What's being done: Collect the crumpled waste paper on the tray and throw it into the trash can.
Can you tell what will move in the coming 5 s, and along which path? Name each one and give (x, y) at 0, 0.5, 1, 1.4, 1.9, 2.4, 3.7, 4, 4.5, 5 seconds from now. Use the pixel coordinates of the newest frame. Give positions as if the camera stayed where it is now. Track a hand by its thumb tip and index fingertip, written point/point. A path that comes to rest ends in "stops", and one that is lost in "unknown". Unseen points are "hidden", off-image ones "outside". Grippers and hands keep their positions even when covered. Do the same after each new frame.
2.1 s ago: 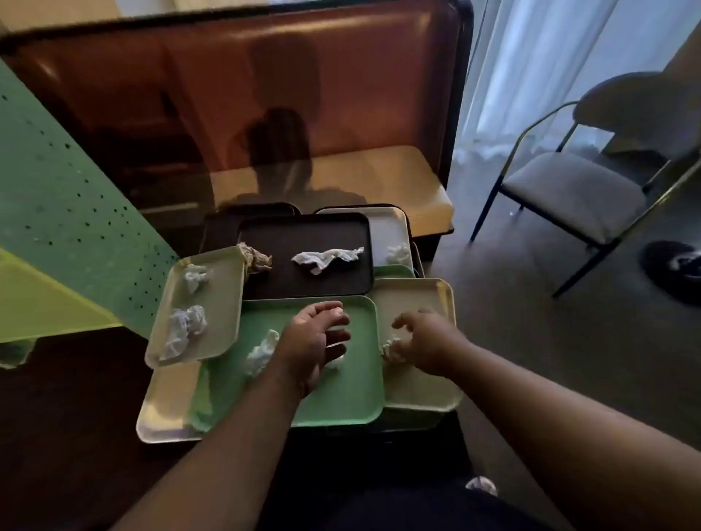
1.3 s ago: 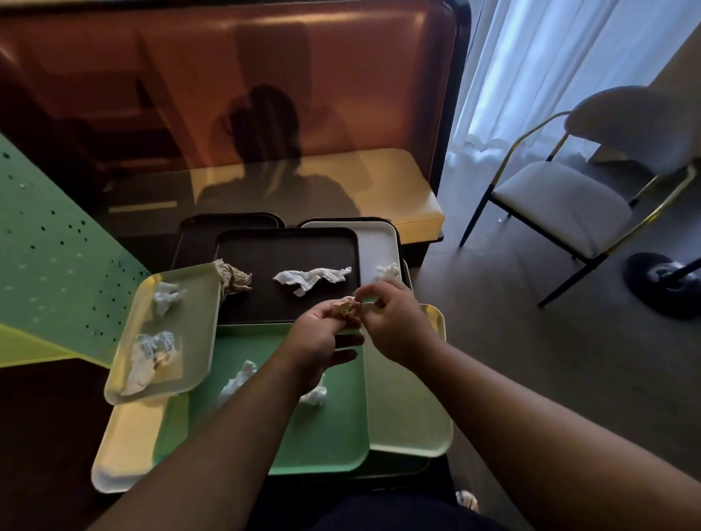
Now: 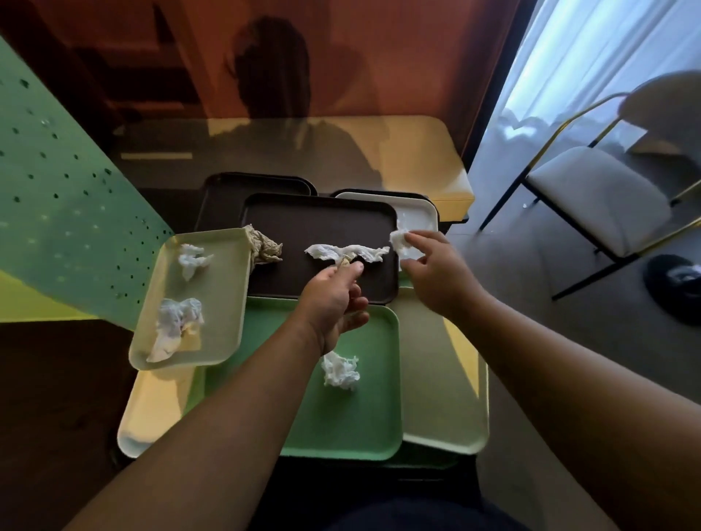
small crumpled white tissue: (403, 245) (307, 268) (281, 277) hidden hidden hidden hidden hidden hidden hidden
long twisted white tissue: (346, 253) (346, 253) (334, 256) (297, 264) (299, 293) hidden hidden hidden hidden hidden
crumpled white tissue ball: (341, 370) (341, 370) (341, 370) (341, 370) (336, 366) (287, 283) hidden hidden hidden hidden
oblong crumpled white tissue: (269, 365) (269, 365) (269, 365) (269, 365) (269, 365) (269, 365) (215, 292) (207, 299) (199, 291) hidden
crumpled brown paper: (263, 246) (263, 246) (263, 246) (263, 246) (263, 246) (263, 246) (263, 246) (255, 237) (210, 245) (170, 310)
large crumpled white tissue: (175, 325) (175, 325) (175, 325) (175, 325) (175, 325) (175, 325) hidden hidden hidden (198, 313)
left hand: (362, 264)/(361, 274) (309, 285)/(319, 267) (296, 288)/(289, 288) (299, 248)/(319, 272) (289, 283)/(299, 281) (270, 275)/(278, 274) (201, 281)/(209, 271) (183, 288)/(203, 280) (173, 247)/(191, 265) (129, 302)/(140, 269)
right hand: (405, 262)/(405, 236) (323, 287)/(314, 282) (338, 287)/(333, 263) (306, 288)/(295, 278) (325, 378)/(337, 337) (278, 295)/(278, 287) (254, 254)/(256, 242) (248, 254)/(248, 245) (216, 227)/(201, 241) (183, 298)/(162, 305)

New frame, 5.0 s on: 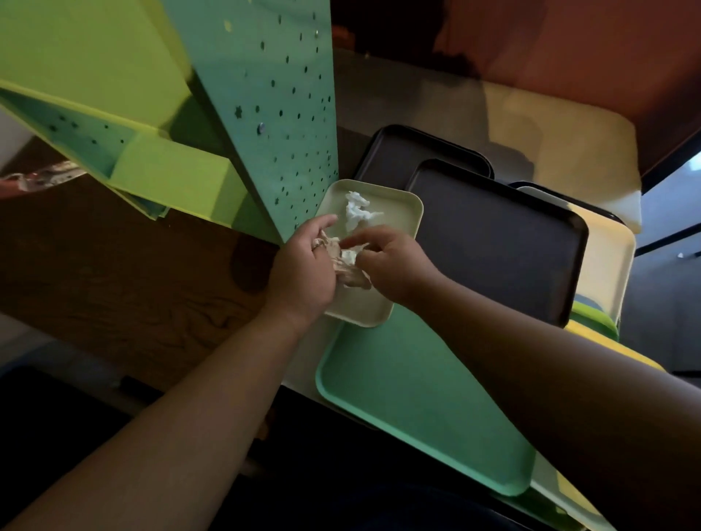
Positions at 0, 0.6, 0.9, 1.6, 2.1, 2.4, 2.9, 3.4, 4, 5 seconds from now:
large crumpled white tissue: (354, 267) (337, 220) (330, 239) (366, 266) hidden hidden hidden hidden hidden hidden
small crumpled white tissue: (358, 209) (358, 209) (358, 209) (392, 225) hidden hidden hidden hidden hidden hidden
left hand: (317, 241)/(333, 210) (342, 223)/(329, 225) (317, 228)/(327, 209) (365, 189)/(369, 220) outside outside outside outside outside outside
right hand: (360, 253)/(339, 252) (366, 244)/(347, 241) (372, 230)/(354, 231) (410, 204)/(415, 226) outside/(691, 264) outside outside outside outside outside

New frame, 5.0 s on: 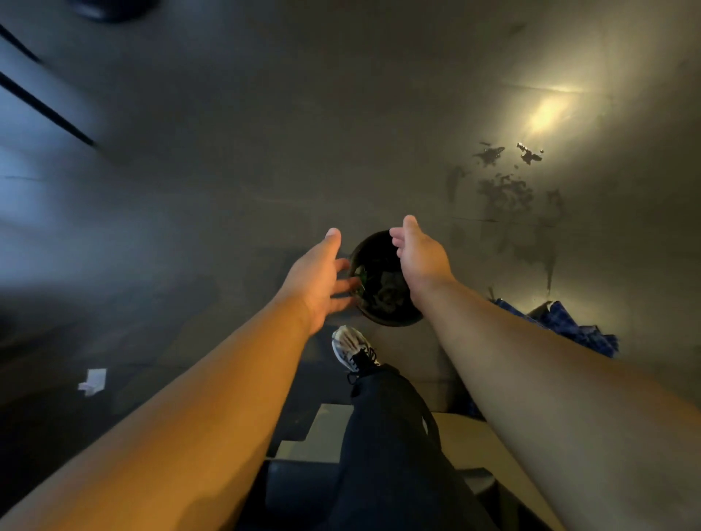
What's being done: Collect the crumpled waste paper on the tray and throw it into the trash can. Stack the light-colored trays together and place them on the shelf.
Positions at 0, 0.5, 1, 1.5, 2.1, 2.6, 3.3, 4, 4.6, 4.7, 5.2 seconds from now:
right hand: (406, 218)/(387, 230) outside unknown

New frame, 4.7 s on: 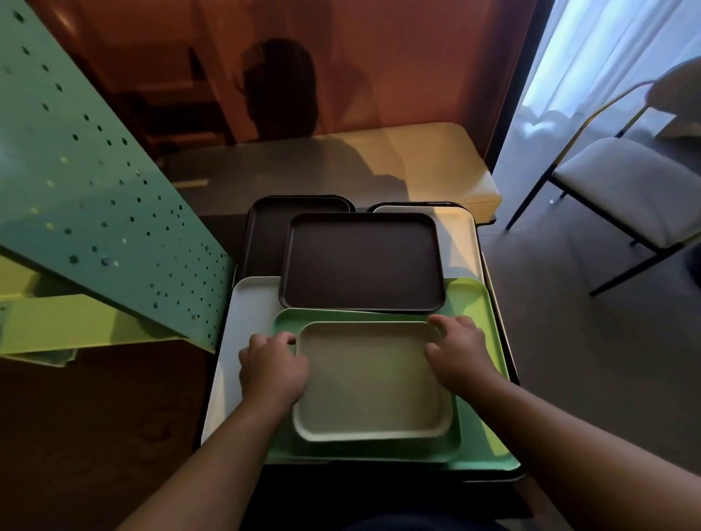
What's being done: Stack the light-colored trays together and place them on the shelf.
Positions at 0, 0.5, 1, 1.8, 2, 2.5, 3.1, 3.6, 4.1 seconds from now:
small beige tray: (372, 380) (377, 379) (376, 263) (379, 238) (398, 239) (455, 296) (498, 342) (480, 351) (448, 313)
small beige tray: (372, 382) (379, 382) (377, 269) (382, 246) (399, 245) (451, 301) (494, 346) (477, 356) (445, 319)
green tray: (367, 386) (364, 380) (363, 267) (356, 247) (360, 245) (424, 281) (475, 324) (457, 335) (430, 295)
green tray: (473, 405) (473, 405) (473, 405) (473, 405) (473, 405) (473, 405) (443, 422) (431, 361) (431, 300)
dark brown tray: (363, 262) (363, 262) (360, 274) (355, 294) (356, 307) (344, 298) (457, 419) hidden hidden
left hand: (296, 356)/(289, 336) (301, 361)/(272, 339) (307, 252)/(281, 239) (269, 227)/(282, 223) (325, 238)/(331, 231) (368, 232)/(383, 238) (383, 345)/(374, 337) (367, 315)/(370, 318) (378, 254)/(382, 272)
right hand: (429, 344)/(434, 313) (443, 360)/(453, 334) (436, 246)/(434, 238) (435, 252)/(438, 257) (450, 270)/(470, 269) (493, 289)/(483, 284) (525, 340)/(526, 341) (508, 340)/(510, 333) (489, 295)/(476, 290)

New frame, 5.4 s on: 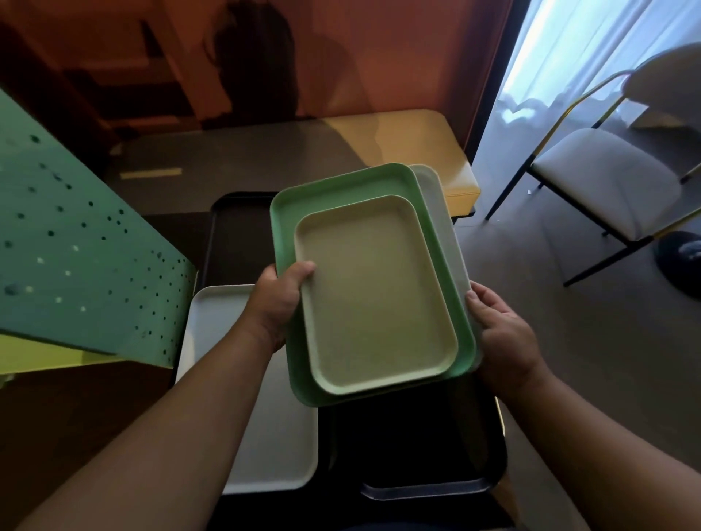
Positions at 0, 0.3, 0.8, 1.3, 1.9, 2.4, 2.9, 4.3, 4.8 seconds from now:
small beige tray: (373, 293) (344, 323) (326, 324) (324, 339) (318, 316) (324, 304) (344, 275) (307, 252) (301, 167)
small beige tray: (373, 296) (344, 325) (326, 327) (325, 342) (319, 318) (324, 307) (345, 277) (307, 256) (301, 175)
green tray: (370, 285) (338, 307) (312, 311) (310, 331) (292, 299) (299, 292) (322, 263) (278, 243) (257, 155)
green tray: (370, 290) (339, 313) (319, 314) (317, 334) (295, 304) (304, 297) (329, 270) (277, 325) (256, 292)
dark brown tray: hidden hidden hidden hidden hidden hidden hidden (274, 320) (256, 280)
white tray: (440, 230) hidden hidden hidden hidden hidden (315, 368) (281, 329) (292, 281)
white tray: (257, 394) (257, 394) (257, 394) (215, 404) (183, 258) (260, 322) (317, 371) (268, 339) (253, 312)
dark brown tray: (241, 243) (241, 243) (241, 243) (241, 243) (241, 243) (241, 243) (205, 267) (213, 362) (197, 370)
left hand: (315, 263)/(309, 266) (281, 264)/(277, 263) (191, 353)/(186, 345) (167, 382)/(175, 375) (196, 303)/(210, 298) (233, 288)/(250, 274) (224, 342)/(205, 326) (139, 260)/(190, 260) (36, 157)/(137, 165)
right hand: (461, 298)/(451, 286) (383, 301)/(377, 305) (356, 322)/(357, 315) (355, 336)/(357, 327) (358, 299)/(347, 296) (365, 291)/(355, 292) (379, 275)/(369, 276) (361, 256)/(345, 260) (385, 167)/(343, 173)

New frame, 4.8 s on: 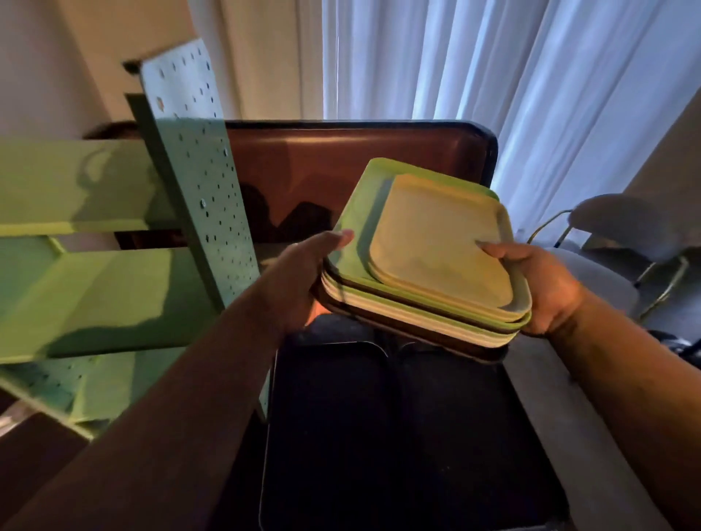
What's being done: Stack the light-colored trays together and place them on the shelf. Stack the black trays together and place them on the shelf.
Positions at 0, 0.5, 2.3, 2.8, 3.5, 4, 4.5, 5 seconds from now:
small beige tray: (447, 245) (576, 74) outside outside outside (59, 105) (59, 105) hidden
small beige tray: (447, 249) (575, 80) outside outside outside (60, 112) (60, 112) hidden
green tray: (425, 241) (540, 75) outside outside (17, 165) (69, 164) (69, 164) hidden
green tray: (416, 308) (515, 205) outside outside (30, 189) (73, 188) (73, 188) hidden
dark brown tray: (416, 301) (515, 194) outside outside (28, 180) (72, 177) (72, 177) hidden
white tray: (414, 314) (508, 217) outside (10, 185) (39, 199) (76, 199) (76, 199) hidden
white tray: (413, 320) (501, 225) outside (12, 194) (40, 207) (77, 208) (77, 208) hidden
dark brown tray: (414, 331) (543, 233) outside outside (31, 218) (81, 220) (81, 220) hidden
left hand: (354, 238)/(373, 244) (413, 59)/(427, 107) outside unknown
right hand: (479, 247)/(449, 253) (594, 83)/(542, 93) (90, 88)/(99, 101) unknown

